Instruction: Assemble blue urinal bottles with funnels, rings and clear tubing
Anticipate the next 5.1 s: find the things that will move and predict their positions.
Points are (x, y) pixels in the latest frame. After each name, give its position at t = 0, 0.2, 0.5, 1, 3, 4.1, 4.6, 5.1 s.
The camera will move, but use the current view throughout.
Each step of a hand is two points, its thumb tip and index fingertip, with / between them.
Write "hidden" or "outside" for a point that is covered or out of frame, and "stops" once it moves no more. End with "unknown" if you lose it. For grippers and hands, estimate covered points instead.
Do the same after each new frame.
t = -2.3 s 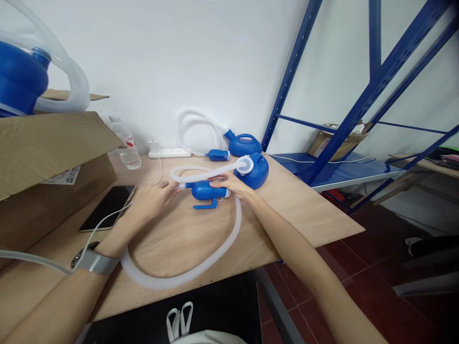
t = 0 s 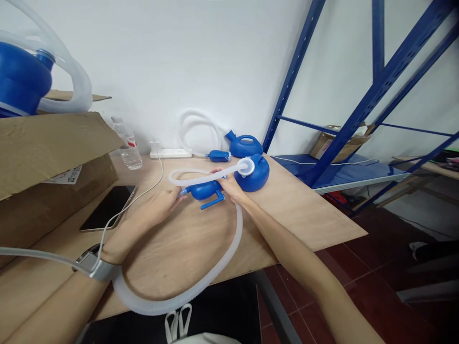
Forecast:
clear corrugated tube: hidden (213, 280) (214, 281) (214, 281) (221, 287) (230, 293) (231, 292) (232, 301)

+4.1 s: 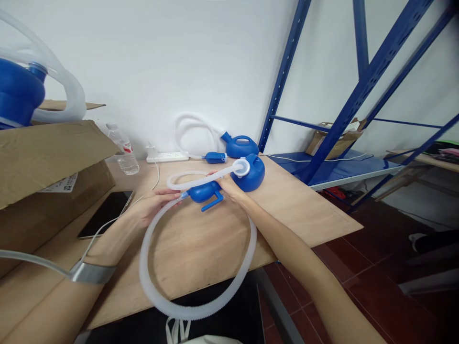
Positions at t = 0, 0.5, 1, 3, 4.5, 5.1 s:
clear corrugated tube: (229, 292) (230, 292) (230, 301) hidden (240, 308) (244, 316)
left hand: (179, 193)/(182, 193) (180, 196)/(183, 195) (184, 196)/(181, 205) unknown

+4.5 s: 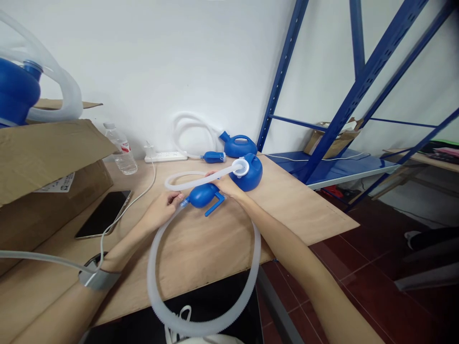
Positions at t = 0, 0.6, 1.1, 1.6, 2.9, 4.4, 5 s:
blue funnel with handle: (203, 195) (205, 196) (205, 195) (203, 193) (180, 181) (203, 176) (245, 158)
clear corrugated tube: (238, 306) (242, 314) (242, 313) (228, 282) (230, 273) (210, 277) (253, 222)
blue urinal bottle: (248, 173) (248, 173) (248, 173) (248, 173) (245, 174) (240, 186) (274, 172)
left hand: (187, 195)/(179, 206) (191, 201)/(176, 211) (193, 199)/(182, 208) (184, 194)/(183, 195) (167, 191)/(165, 184) unknown
right hand: (205, 178)/(206, 178) (207, 178)/(206, 177) (206, 179)/(206, 178) (207, 176)/(205, 178) (226, 178)/(225, 157) (196, 177)/(195, 174) (242, 158)/(239, 155)

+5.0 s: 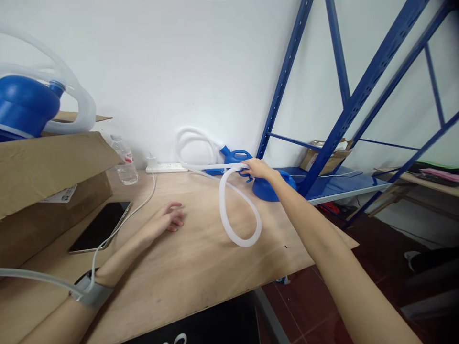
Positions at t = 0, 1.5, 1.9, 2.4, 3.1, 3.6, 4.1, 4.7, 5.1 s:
blue funnel with handle: (245, 172) (247, 170) (251, 168) (255, 167) stops
clear corrugated tube: (254, 239) (266, 211) (254, 197) stops
blue urinal bottle: (273, 187) (268, 181) (274, 177) stops
blue funnel with handle: (213, 171) (213, 171) (213, 171) (212, 166) (203, 156) (195, 94) (200, 141) (177, 188) (176, 198)
blue urinal bottle: (237, 157) (237, 157) (237, 157) (233, 153) (225, 153) (221, 123) (225, 194) (219, 212) (218, 200)
clear corrugated tube: (189, 130) (189, 130) (189, 130) (189, 130) (180, 122) (150, 114) (137, 157) (169, 89) (161, 107)
left hand: (184, 209)/(181, 206) (250, 206)/(242, 191) (245, 190)/(238, 181) (241, 189)/(236, 187) (238, 192)/(234, 188) (229, 186)/(225, 181) unknown
right hand: (242, 172)/(240, 170) (240, 166)/(238, 162) (224, 162)/(225, 141) (217, 171)/(215, 161) (207, 165)/(209, 156) (205, 108)/(212, 101) (198, 151)/(203, 154) (180, 193)/(187, 189) (183, 194)/(185, 183)

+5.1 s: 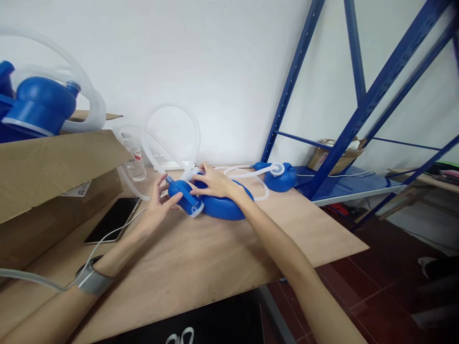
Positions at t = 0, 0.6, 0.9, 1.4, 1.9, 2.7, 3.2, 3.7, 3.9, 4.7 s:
blue funnel with handle: (184, 196) (192, 209) (197, 211) (192, 212) (185, 216) (195, 222) (197, 221) (192, 225) (195, 221) (201, 220)
clear corrugated tube: (171, 106) (192, 125) (190, 138) (185, 135) (194, 136) (185, 136) (184, 137) (182, 137) (184, 136) (184, 146)
left hand: (180, 192)/(167, 173) (185, 200)/(177, 189) (178, 198)/(179, 205) (171, 197)/(169, 212) (171, 200)/(170, 211) (175, 195)/(178, 206) (176, 197)/(181, 207) (164, 190)/(163, 207) (170, 193)/(173, 207) (176, 215)/(179, 217)
right hand: (190, 192)/(192, 181) (184, 228)/(190, 191) (193, 224)/(193, 193) (188, 226)/(188, 192) (179, 232)/(187, 196) (202, 218)/(184, 224) (206, 215)/(185, 219) (192, 228)/(183, 210) (194, 224)/(184, 212) (201, 231)/(188, 205)

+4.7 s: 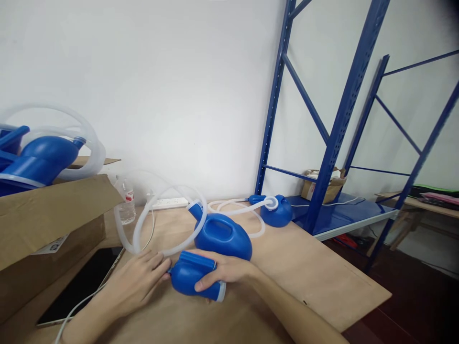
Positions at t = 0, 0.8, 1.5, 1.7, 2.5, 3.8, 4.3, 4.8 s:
blue funnel with handle: (194, 275) (186, 272) (197, 276) (197, 275) (198, 269) (184, 275) (207, 235) (186, 258)
clear corrugated tube: (178, 187) (173, 206) (161, 206) (164, 215) (163, 210) (158, 220) (155, 220) (139, 217)
left hand: (165, 269)/(168, 270) (161, 257)/(160, 271) (168, 273)/(163, 279) (170, 265)/(167, 277) (167, 272)/(161, 272) (166, 280)/(169, 278) (155, 297)/(137, 296) (174, 275)/(164, 225)
right hand: (194, 292)/(179, 254) (196, 287)/(175, 256) (205, 306)/(183, 258) (216, 281)/(184, 255) (205, 287)/(189, 246) (203, 264)/(177, 273) (215, 247)/(195, 243) (197, 271)/(188, 236)

